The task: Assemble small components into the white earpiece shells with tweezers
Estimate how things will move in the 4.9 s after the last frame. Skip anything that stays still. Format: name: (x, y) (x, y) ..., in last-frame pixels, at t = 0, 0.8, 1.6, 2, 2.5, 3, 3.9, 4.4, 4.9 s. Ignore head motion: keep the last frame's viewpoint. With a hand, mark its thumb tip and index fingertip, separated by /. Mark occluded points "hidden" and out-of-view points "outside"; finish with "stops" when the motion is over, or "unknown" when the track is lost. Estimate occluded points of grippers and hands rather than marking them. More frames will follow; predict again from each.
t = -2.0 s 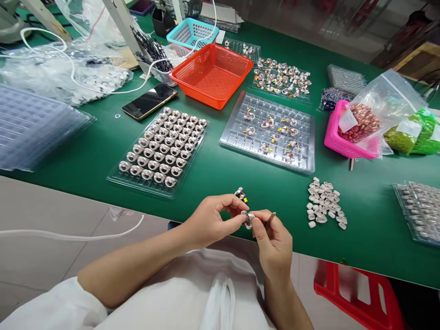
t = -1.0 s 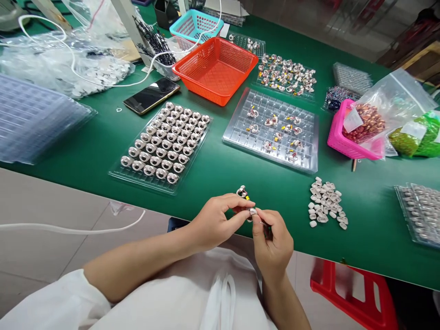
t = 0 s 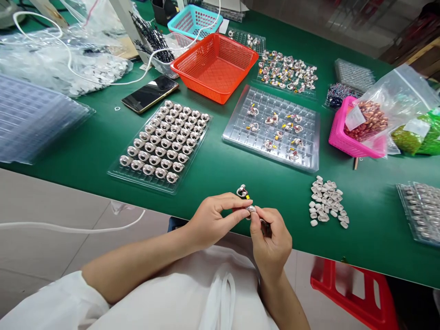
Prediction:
white earpiece shell: (251, 210) (250, 210) (251, 212) (252, 218) (249, 227) (244, 233) (249, 237) (244, 208) (246, 218)
metal tweezers: (265, 228) (264, 231) (266, 230) (267, 225) (265, 231) (263, 235) (258, 242) (265, 226) (267, 229)
left hand: (249, 213)/(256, 206) (247, 209)/(254, 205) (249, 214)/(255, 211) (251, 220)/(253, 216) (250, 234)/(245, 224) (247, 241)/(239, 225) (248, 233)/(248, 222) (252, 210)/(250, 204) (256, 217)/(256, 212)
right hand: (254, 216)/(253, 212) (253, 218)/(252, 212) (252, 219)/(250, 215) (254, 221)/(249, 216) (251, 230)/(247, 226) (245, 235)/(242, 232) (262, 232)/(249, 235) (247, 223)/(254, 216) (255, 225)/(248, 225)

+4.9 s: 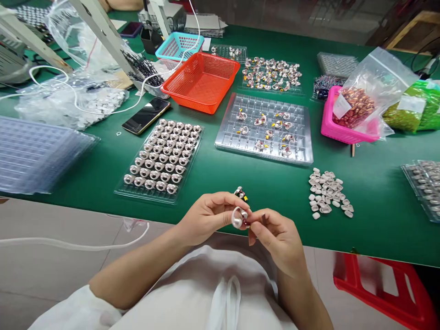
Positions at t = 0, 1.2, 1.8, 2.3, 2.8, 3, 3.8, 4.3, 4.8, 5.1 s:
metal tweezers: (262, 225) (263, 219) (265, 217) (266, 219) (266, 217) (263, 219) (263, 226) (262, 227) (260, 225) (258, 225)
left hand: (246, 214)/(247, 210) (238, 219)/(252, 219) (243, 221)/(253, 215) (242, 216)/(252, 212) (253, 214)/(253, 210) (253, 215)/(250, 212) (248, 214)/(246, 215) (252, 216)/(246, 215) (252, 218)/(247, 215) (251, 223)/(242, 213)
right hand: (250, 223)/(244, 224) (247, 222)/(250, 231) (252, 219)/(254, 226) (254, 217)/(251, 221) (253, 215)/(252, 221) (251, 217)/(250, 220) (249, 222)/(245, 221) (251, 222)/(240, 216) (249, 220)/(239, 217) (250, 224)/(240, 223)

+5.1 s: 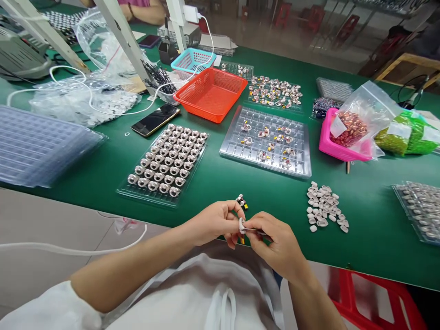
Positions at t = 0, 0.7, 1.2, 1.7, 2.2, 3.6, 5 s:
white earpiece shell: (242, 226) (245, 220) (248, 223) (250, 219) (247, 219) (253, 232) (249, 217)
metal tweezers: (259, 233) (263, 230) (262, 228) (262, 217) (259, 220) (269, 241) (263, 218)
left hand: (253, 230)/(243, 221) (257, 222)/(247, 217) (251, 225)/(254, 227) (248, 226)/(247, 220) (243, 224)/(247, 224) (251, 236)/(257, 226) (245, 226)/(245, 223)
right hand: (251, 232)/(241, 230) (253, 225)/(245, 223) (251, 224)/(251, 230) (251, 219)/(249, 223) (247, 221)/(246, 226) (257, 235)/(253, 237) (248, 220)/(249, 224)

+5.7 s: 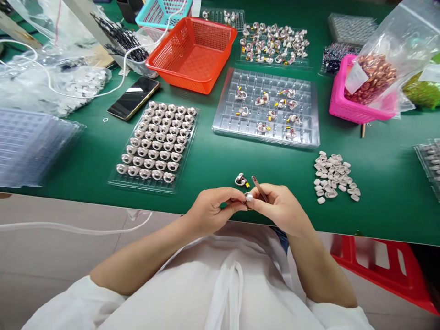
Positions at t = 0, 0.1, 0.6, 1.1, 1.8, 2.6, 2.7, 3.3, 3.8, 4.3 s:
metal tweezers: (261, 192) (264, 193) (256, 211) (264, 195) (256, 194) (260, 198) (262, 199) (261, 203) (261, 200) (267, 195)
left hand: (243, 204)/(246, 205) (243, 203)/(246, 204) (247, 201)/(242, 192) (247, 205)/(245, 197) (243, 207)/(240, 203) (242, 204)/(239, 200) (242, 205)/(239, 200) (244, 207)/(241, 202) (242, 207)/(245, 205) (245, 209)/(249, 207)
right hand: (247, 200)/(247, 205) (249, 199)/(248, 205) (254, 209)/(239, 203) (249, 199)/(248, 203) (246, 203)/(250, 207) (247, 200)/(250, 212) (249, 200)/(250, 212) (249, 205)/(245, 208) (249, 205)/(253, 209) (251, 201)/(253, 207)

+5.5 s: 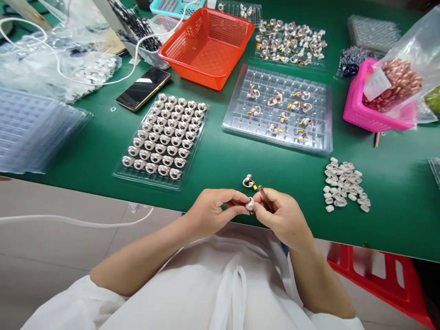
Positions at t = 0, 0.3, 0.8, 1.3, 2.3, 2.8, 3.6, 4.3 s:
metal tweezers: (267, 200) (268, 198) (269, 210) (272, 208) (257, 225) (303, 208) (302, 230) (297, 232)
left hand: (247, 207)/(251, 207) (250, 208)/(251, 205) (252, 207)/(250, 201) (252, 211)/(251, 203) (255, 209)/(255, 205) (256, 199)/(253, 198) (260, 203)/(258, 195) (258, 202)/(256, 198)
right hand: (255, 206)/(255, 210) (256, 202)/(256, 211) (258, 207)/(253, 213) (257, 206)/(254, 216) (257, 217)/(248, 212) (300, 205)/(287, 194) (279, 224)/(283, 216) (275, 224)/(275, 220)

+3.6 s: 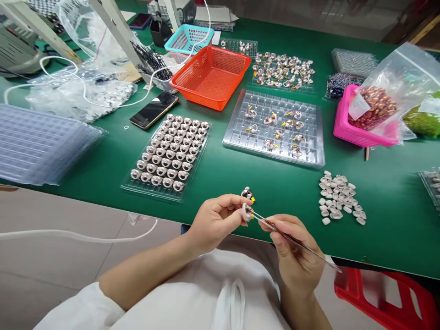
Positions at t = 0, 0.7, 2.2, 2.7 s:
metal tweezers: (294, 240) (290, 242) (288, 236) (284, 245)
right hand: (274, 235)/(277, 226) (270, 234)/(269, 230) (269, 232)/(274, 224) (267, 239)/(266, 234)

